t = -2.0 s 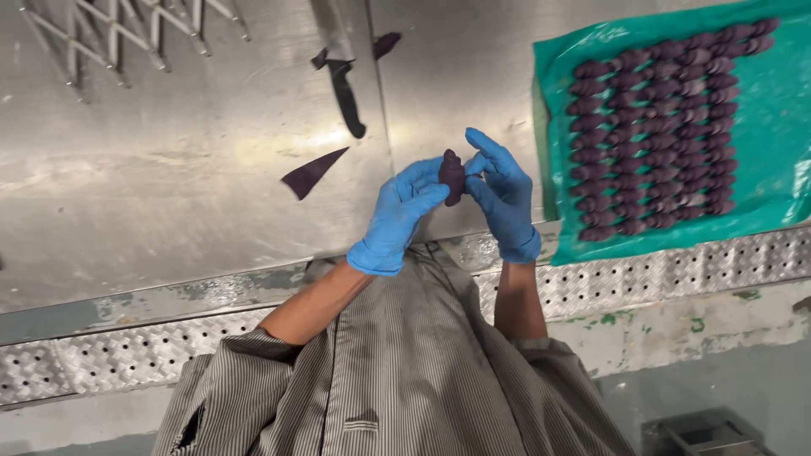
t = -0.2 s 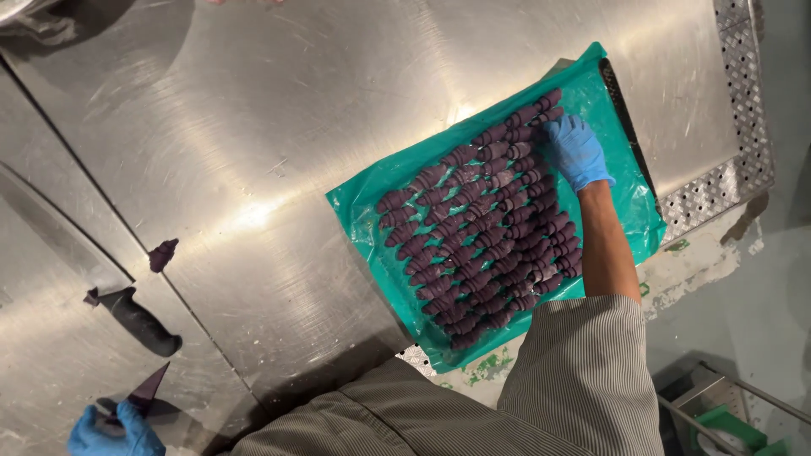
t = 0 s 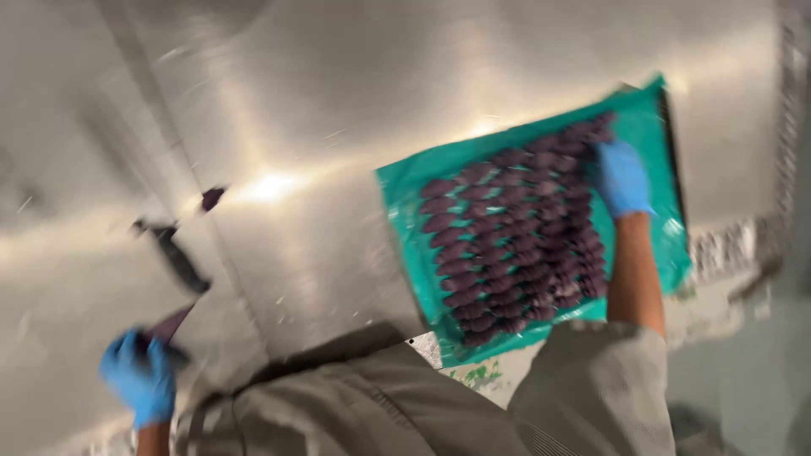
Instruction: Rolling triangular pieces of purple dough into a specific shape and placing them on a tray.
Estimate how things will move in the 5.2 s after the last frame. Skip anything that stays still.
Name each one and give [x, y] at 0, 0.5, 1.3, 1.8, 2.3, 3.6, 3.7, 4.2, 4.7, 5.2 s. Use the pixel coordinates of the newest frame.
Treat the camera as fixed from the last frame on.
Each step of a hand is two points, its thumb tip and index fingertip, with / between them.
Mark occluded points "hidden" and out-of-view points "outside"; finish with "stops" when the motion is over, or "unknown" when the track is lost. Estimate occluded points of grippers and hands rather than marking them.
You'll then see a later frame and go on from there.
purple dough triangle: [165, 328] [203, 282] [181, 314] [179, 304] [166, 294] [168, 296] [167, 296] [151, 296] stops
left hand: [157, 340]/[143, 334] [198, 302]/[192, 300] [197, 345]/[167, 327] [235, 347]/[194, 319] [235, 344]/[195, 315] [170, 337]/[169, 329] [169, 337]/[169, 328] [158, 323]/[145, 318] [167, 341]/[158, 327] [168, 325]/[159, 324]
right hand: [600, 164]/[601, 153] [360, 228]/[363, 217] [177, 304]/[172, 299] [165, 296]/[163, 292] [136, 272]/[137, 272] [203, 313]/[189, 311] [199, 315]/[187, 313] [179, 312]/[174, 308] [188, 322]/[170, 315] [176, 318]/[170, 310]

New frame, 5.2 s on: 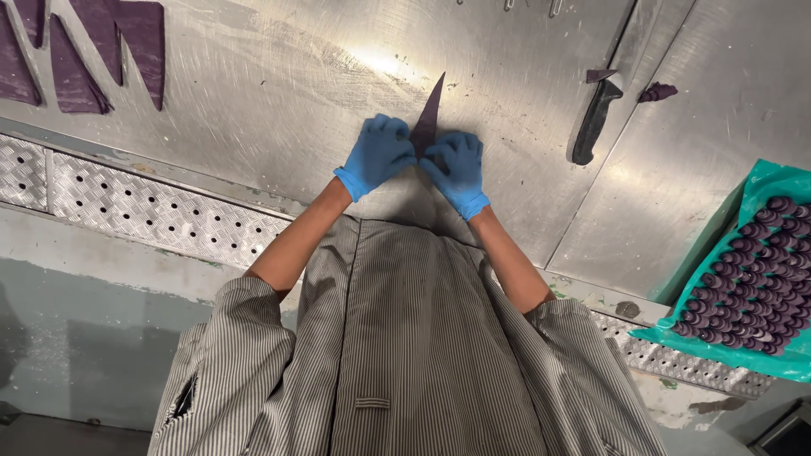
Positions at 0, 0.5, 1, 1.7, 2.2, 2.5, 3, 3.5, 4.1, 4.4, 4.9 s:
purple dough triangle: [426, 128] [426, 126] [425, 126] [427, 123] [431, 118] [432, 115] [438, 107] [463, 125] [526, 223] [540, 249] [558, 273]
left hand: [414, 162]/[408, 154] [414, 162]/[413, 148] [413, 160]/[413, 146] [419, 150]/[419, 137] [422, 145]/[424, 129] [423, 142]/[427, 125] [432, 129]/[450, 104] [446, 134]/[463, 125] [512, 246]/[535, 222] [522, 266]/[545, 241] [539, 279]/[560, 248]
right hand: [423, 163]/[429, 153] [425, 163]/[426, 152] [425, 157]/[425, 146] [424, 151]/[427, 137] [428, 144]/[433, 128] [429, 139]/[435, 123] [431, 134]/[439, 119] [469, 138]/[485, 97] [522, 239]/[558, 190] [543, 263]/[585, 223] [570, 281]/[611, 250]

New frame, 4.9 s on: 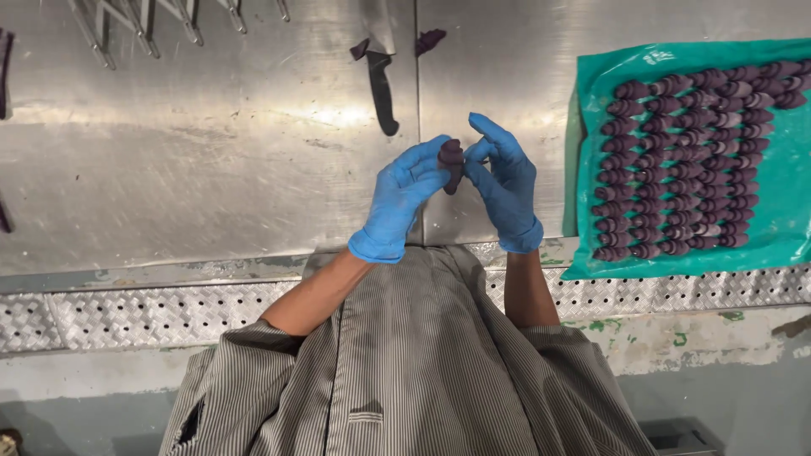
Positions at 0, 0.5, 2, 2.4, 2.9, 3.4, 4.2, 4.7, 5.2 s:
purple dough triangle: [451, 165] [427, 169] [744, 147] [759, 166] hidden hidden hidden hidden hidden
purple dough triangle: outside outside hidden hidden hidden [103, 36] [278, 106] [326, 147] [338, 151]
purple dough triangle: outside outside hidden hidden hidden [84, 29] [278, 102] [382, 105] [408, 89]
left hand: [440, 179]/[444, 144] [421, 182]/[428, 153] [437, 181]/[442, 182] [423, 181]/[428, 191] [261, 144]/[260, 141] [96, 48]/[67, 57] [309, 117]/[290, 87] [339, 159]/[321, 132] [354, 173]/[332, 145]
right hand: [464, 166]/[476, 119] [441, 168]/[451, 130] [746, 158]/[755, 142] [753, 178]/[773, 155] [616, 168]/[618, 170] [387, 118]/[384, 98] [316, 129]/[311, 93] [420, 106]/[414, 102] [378, 165]/[364, 175]

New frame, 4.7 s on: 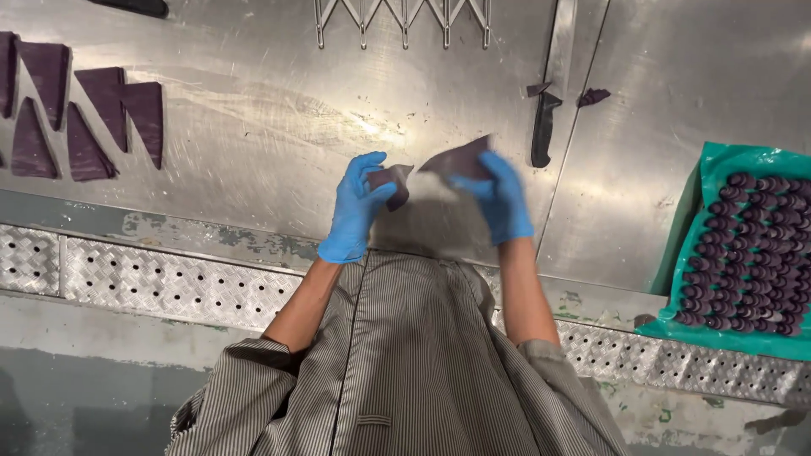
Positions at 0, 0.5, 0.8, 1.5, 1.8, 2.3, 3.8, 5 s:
purple dough triangle: [392, 185] [401, 193] [405, 189] [407, 184] [408, 177] [403, 175] [398, 171] [399, 169]
purple dough triangle: [460, 160] [486, 151] stops
left hand: [392, 190]/[382, 158] [401, 205]/[388, 172] [397, 212]/[379, 192] [423, 252]/[410, 207] [426, 252]/[413, 207] [406, 250]/[402, 214] [389, 196]/[381, 189] [392, 198]/[388, 193]
right hand: [486, 159]/[481, 153] [424, 201]/[406, 205] [414, 171]/[393, 170] [407, 163]/[394, 161] [410, 136]/[396, 138] [420, 142]/[420, 125] [403, 199]/[406, 191] [401, 202]/[407, 195]

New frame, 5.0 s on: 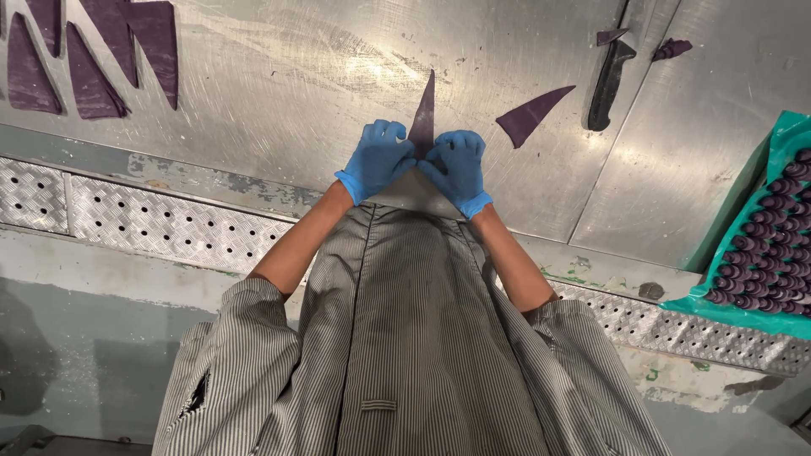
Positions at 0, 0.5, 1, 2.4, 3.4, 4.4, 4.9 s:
purple dough triangle: [422, 128] [424, 128] [424, 127] [422, 124] [421, 122] [471, 202] [635, 246]
left hand: [412, 161]/[408, 155] [411, 167]/[412, 157] [412, 163]/[410, 154] [416, 154]/[417, 134] [425, 128]/[429, 106] [458, 218]/[476, 186] [618, 247]/[637, 220]
right hand: [421, 165]/[429, 158] [424, 167]/[424, 158] [425, 161]/[424, 149] [418, 153]/[422, 134] [434, 129]/[448, 104] [480, 223]/[520, 175] [651, 262]/[714, 235]

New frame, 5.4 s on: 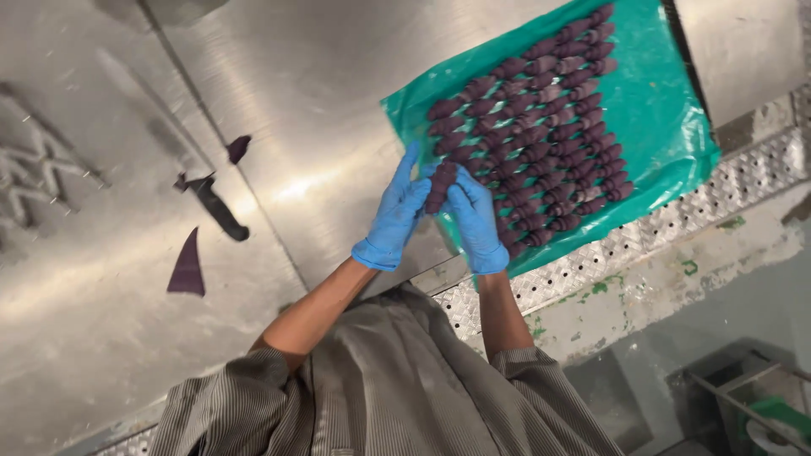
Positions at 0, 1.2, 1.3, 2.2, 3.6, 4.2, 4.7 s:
purple dough triangle: [440, 186] [586, 124] [587, 124] hidden hidden hidden hidden
purple dough triangle: [188, 269] [188, 269] [188, 269] [255, 181] [233, 230] [216, 223] [211, 234]
left hand: [425, 188]/[414, 148] [249, 255]/[262, 268] [238, 256]/[251, 269] [279, 205]/[272, 203] [323, 271]/[282, 245] [322, 268]/[280, 242] [256, 272]/[240, 259]
right hand: [450, 189]/[442, 169] [591, 128]/[593, 117] [590, 134]/[599, 119] [335, 197]/[327, 194] [230, 211]/[229, 220] [180, 159]/[180, 172] [281, 257]/[264, 240]

